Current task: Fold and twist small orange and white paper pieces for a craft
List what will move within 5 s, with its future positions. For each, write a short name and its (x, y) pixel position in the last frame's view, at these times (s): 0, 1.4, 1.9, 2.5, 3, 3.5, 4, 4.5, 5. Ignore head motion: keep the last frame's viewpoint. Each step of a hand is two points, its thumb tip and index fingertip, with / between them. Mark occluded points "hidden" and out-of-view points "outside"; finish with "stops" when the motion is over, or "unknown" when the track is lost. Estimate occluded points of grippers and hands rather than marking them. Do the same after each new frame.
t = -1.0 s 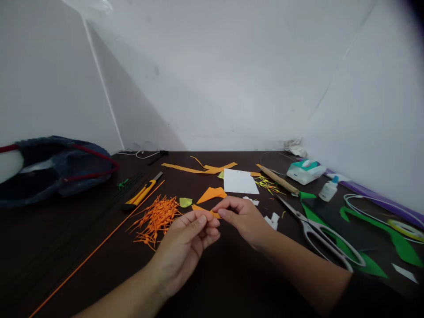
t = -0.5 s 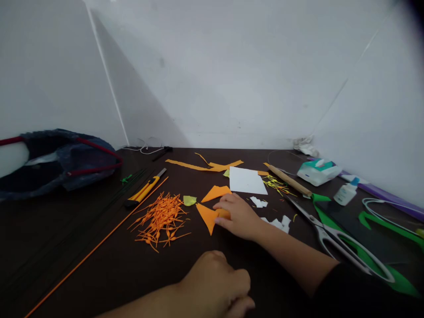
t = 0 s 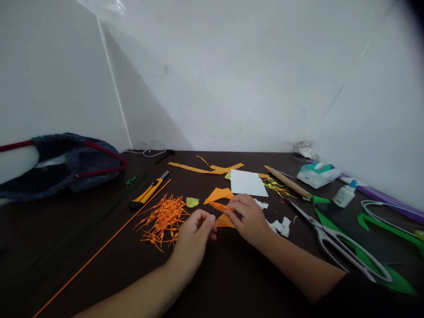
orange paper triangle: (221, 208) (222, 220) (211, 222) (227, 234) (242, 251) (236, 256) stops
small white paper piece: (260, 204) (260, 204) (260, 204) (260, 204) (260, 203) (257, 198) (218, 222) (226, 227) (226, 226)
left hand: (217, 220)/(219, 230) (215, 218)/(214, 222) (218, 220)/(218, 223) (223, 232)/(224, 235) (230, 272)/(241, 257) (225, 239)/(230, 235) (219, 221)/(221, 230) (224, 232)/(227, 235) (225, 227)/(229, 238)
right hand: (226, 212)/(225, 212) (229, 217)/(231, 222) (230, 209)/(231, 214) (231, 229)/(223, 217) (265, 203)/(262, 203) (261, 200)/(259, 203) (228, 228)/(219, 224) (231, 232)/(224, 220) (229, 231)/(226, 229)

